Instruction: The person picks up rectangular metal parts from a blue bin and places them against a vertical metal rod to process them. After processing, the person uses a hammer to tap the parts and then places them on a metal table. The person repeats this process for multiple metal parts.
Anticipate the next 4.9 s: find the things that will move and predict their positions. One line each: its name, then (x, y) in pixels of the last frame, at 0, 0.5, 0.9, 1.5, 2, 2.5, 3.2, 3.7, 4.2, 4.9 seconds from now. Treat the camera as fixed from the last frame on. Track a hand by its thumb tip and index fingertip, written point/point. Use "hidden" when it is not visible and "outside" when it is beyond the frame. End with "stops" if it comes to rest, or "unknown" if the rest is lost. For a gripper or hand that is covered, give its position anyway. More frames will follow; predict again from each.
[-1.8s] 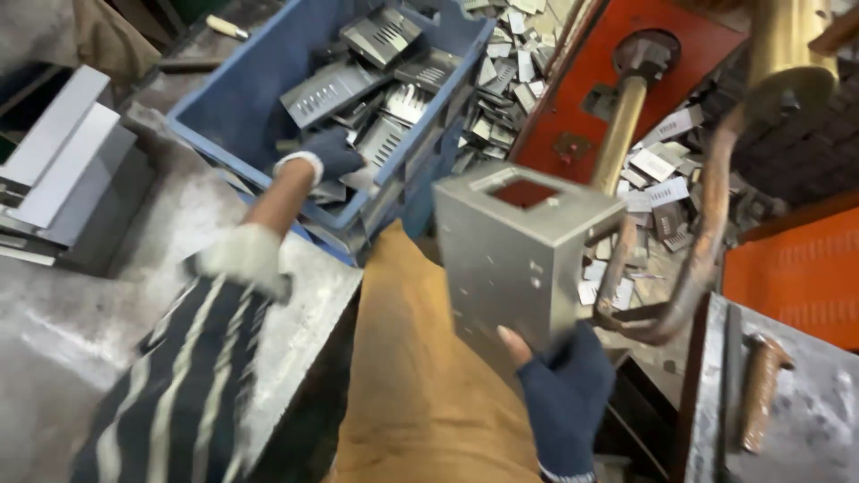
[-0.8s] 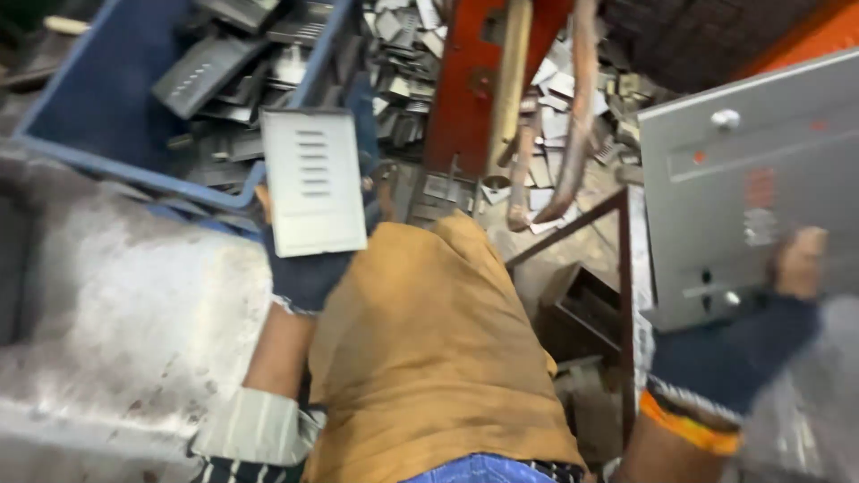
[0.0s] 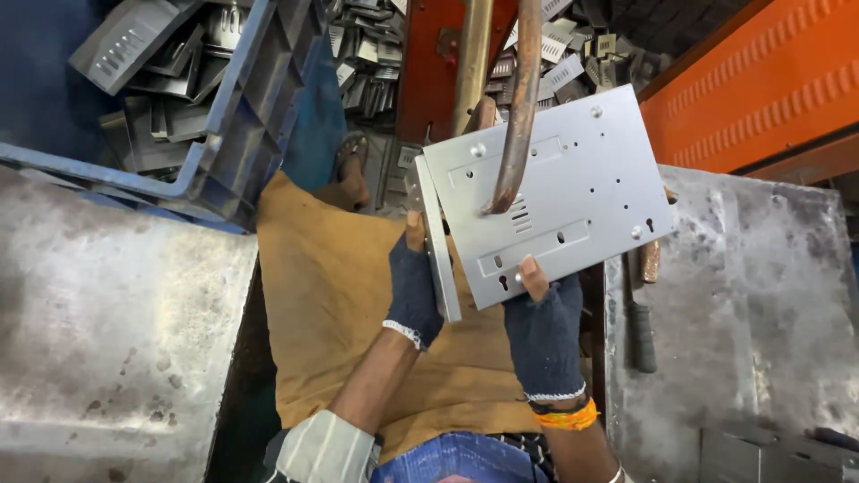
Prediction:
folded sheet-metal chassis: (548, 195) (551, 195) (558, 148) (564, 126) (570, 122) (570, 151) (569, 142) (577, 140) (571, 127) (553, 108)
louvered metal end plate: (435, 239) (439, 220) (444, 174) (453, 143) (453, 138) (476, 239) (515, 247) (516, 247) (548, 242) (539, 233)
left hand: (411, 215)/(441, 236) (440, 229)/(450, 200) (477, 224)/(427, 147) (481, 188)/(440, 121) (478, 196)/(440, 120) (426, 171)/(424, 133) (455, 199)/(473, 176) (456, 208)/(473, 183) (502, 232)/(471, 174) (464, 233)/(457, 183)
right hand: (530, 264)/(535, 230) (534, 268)/(543, 243) (541, 215)/(545, 194) (545, 184)/(548, 156) (541, 187)/(548, 156) (583, 229)/(585, 175) (581, 186)/(585, 158) (586, 190)/(602, 147) (614, 158)/(599, 131) (593, 151)/(581, 121)

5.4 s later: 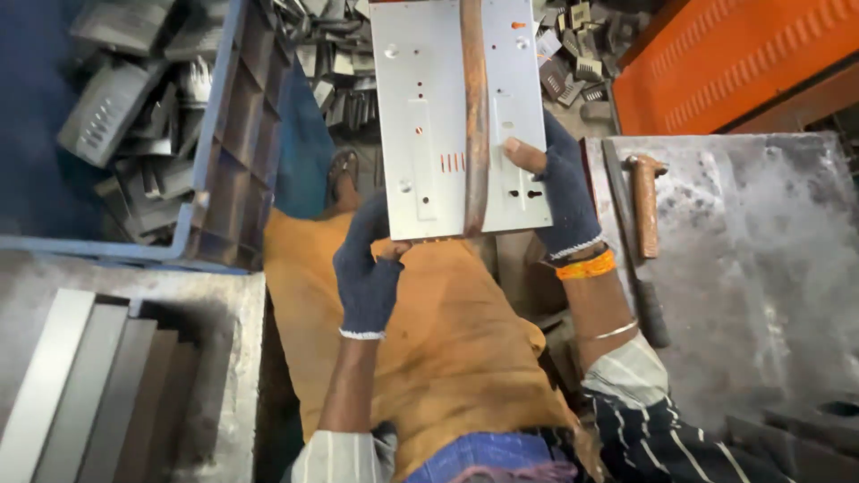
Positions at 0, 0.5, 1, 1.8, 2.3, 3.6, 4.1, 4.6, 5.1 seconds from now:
folded sheet-metal chassis: (459, 118) (432, 130) (464, 186) (543, 180) (549, 179) (532, 216) (409, 306) (411, 288) (408, 309)
louvered metal end plate: (470, 239) (419, 243) (407, 217) (438, 207) (441, 208) (429, 252) (408, 295) (411, 295) (406, 319)
left hand: (405, 234)/(385, 197) (359, 225)/(358, 207) (418, 211)/(371, 194) (455, 226)/(421, 149) (461, 243)/(437, 151) (357, 232)/(411, 192) (317, 299)/(345, 288) (322, 313)/(330, 309) (331, 298)/(334, 296)
right hand: (509, 148)/(504, 104) (473, 160)/(492, 122) (511, 201)/(538, 181) (493, 168)/(517, 196) (494, 172)/(529, 203) (490, 229)/(511, 239) (503, 263)/(493, 266) (511, 271)/(505, 261) (627, 212)/(657, 204)

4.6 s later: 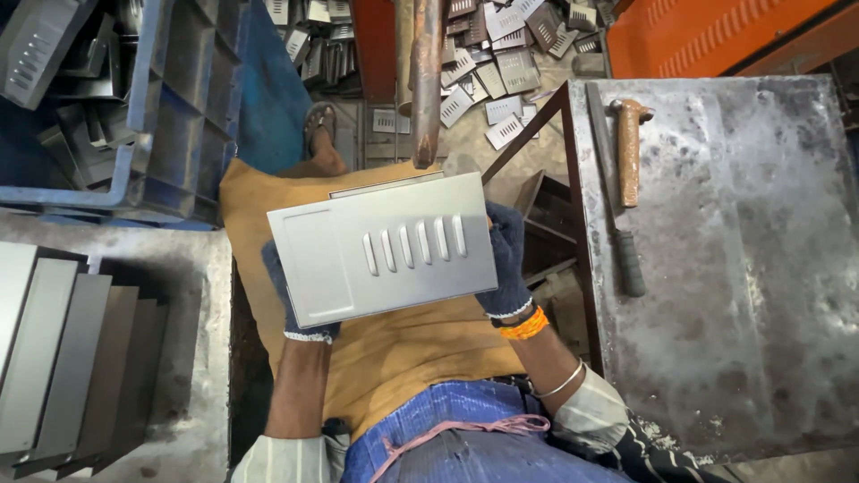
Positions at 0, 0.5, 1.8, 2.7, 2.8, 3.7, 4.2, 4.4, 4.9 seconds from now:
folded sheet-metal chassis: (383, 241) (381, 264) (366, 230) (368, 236) (373, 234) (305, 181) (330, 109) stops
louvered metal end plate: (383, 250) (378, 275) (363, 220) (368, 229) (373, 227) (439, 216) (455, 145) (455, 141) (457, 149)
copper-colored hammer: (628, 150) (627, 141) (477, 347) (501, 320) (526, 291) (643, 161) stops
left hand: (291, 270)/(300, 266) (298, 254)/(302, 251) (287, 233)/(304, 242) (307, 235)/(321, 238) (303, 235)/(315, 254) (382, 173)/(350, 184) (417, 81)/(382, 92) (413, 94)/(378, 106) (406, 101)/(373, 117)
right hand: (485, 222)/(479, 211) (609, 161)/(640, 152) (451, 332)/(475, 306) (463, 308)/(474, 296) (481, 298)/(504, 258) (482, 184)/(490, 136) (444, 160)/(465, 87) (442, 162)/(464, 93) (441, 175)/(465, 97)

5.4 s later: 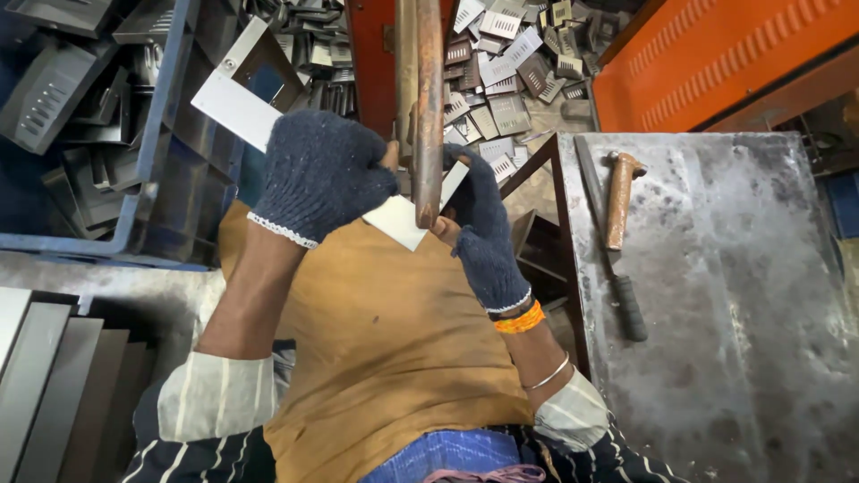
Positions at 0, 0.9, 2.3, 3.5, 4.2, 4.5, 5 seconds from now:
folded sheet-metal chassis: (322, 154) (328, 153) (369, 255) (709, 241) stops
louvered metal end plate: (446, 201) (447, 202) (487, 268) (658, 249) stops
folded sheet-metal chassis: (11, 329) (11, 329) (11, 329) (11, 329) outside (36, 406) outside
stack of nested metal chassis: (70, 400) (70, 400) (70, 400) (70, 400) (64, 409) (127, 408) (141, 383)
left hand: (384, 169)/(363, 173) (391, 161)/(364, 172) (449, 257)/(423, 269) (469, 291)/(470, 288) (65, 361)/outside (123, 359)/(61, 383) (100, 399)/(72, 337)
right hand: (428, 228)/(454, 154) (433, 227)/(456, 159) (522, 222)/(497, 213) (583, 239)/(590, 241) (325, 326)/(316, 316) (304, 332)/(292, 324) (142, 352)/(57, 327)

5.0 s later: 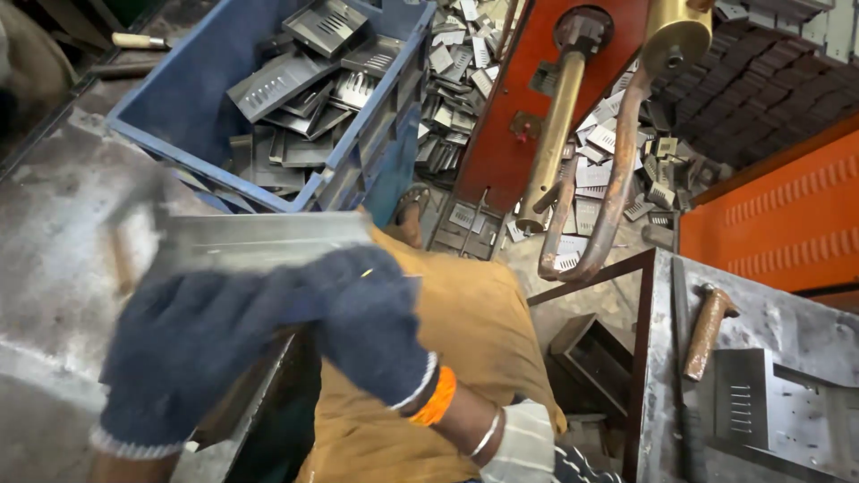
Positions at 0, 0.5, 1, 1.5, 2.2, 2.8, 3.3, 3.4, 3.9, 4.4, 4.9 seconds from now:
folded sheet-metal chassis: (255, 255) (445, 204) (433, 212) (440, 234) (428, 227) (797, 308) (675, 283) (672, 283) (687, 294) (743, 289) (732, 246)
louvered metal end plate: hidden hidden hidden hidden (209, 67) (444, 298) (471, 292) (490, 306) (505, 296) (518, 279) (531, 227)
left hand: (270, 325)/(284, 268) (299, 112)/(293, 89) (305, 104)/(305, 100) (317, 157)/(306, 133) (179, 65)/(174, 49) (427, 290)/(461, 290) (459, 280)/(496, 291) (475, 284)/(502, 304) (492, 270)/(517, 278) (547, 331)/(504, 238) (559, 268)/(515, 196)
right hand: (314, 300)/(290, 256) (453, 283)/(481, 264) (443, 296)/(470, 276) (449, 306)/(474, 286) (429, 322)/(463, 327) (775, 346)/(767, 310) (610, 336)/(625, 312) (593, 342)/(605, 318) (597, 338)/(613, 311) (608, 327)/(612, 296) (621, 274)/(625, 250)

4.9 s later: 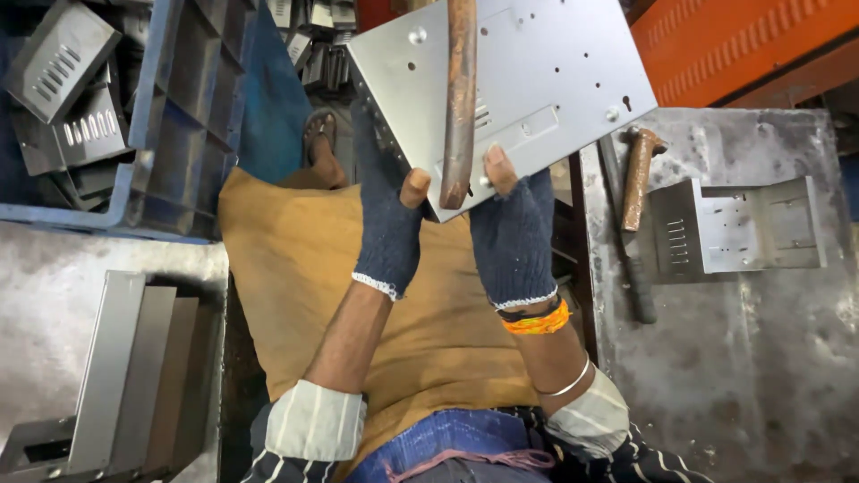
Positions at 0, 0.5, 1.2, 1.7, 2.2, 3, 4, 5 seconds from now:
folded sheet-metal chassis: (503, 91) (517, 80) (518, 107) (501, 128) (529, 107) (556, 137) (506, 107) (527, 76)
louvered metal end plate: (387, 134) (396, 124) (418, 204) (472, 236) (488, 233) (465, 240) (474, 229) (503, 207)
left hand: (422, 175)/(366, 101) (433, 159)/(381, 97) (370, 157)/(373, 107) (397, 193)/(418, 142) (411, 191)/(432, 165) (238, 204)/(255, 141) (403, 190)/(422, 145) (425, 195)/(430, 130)
right hand: (495, 155)/(499, 123) (502, 153)/(511, 116) (518, 185)/(545, 127) (544, 152)/(527, 134) (550, 160)/(565, 120) (593, 194)/(602, 149) (574, 122)/(553, 94) (588, 104)/(562, 91)

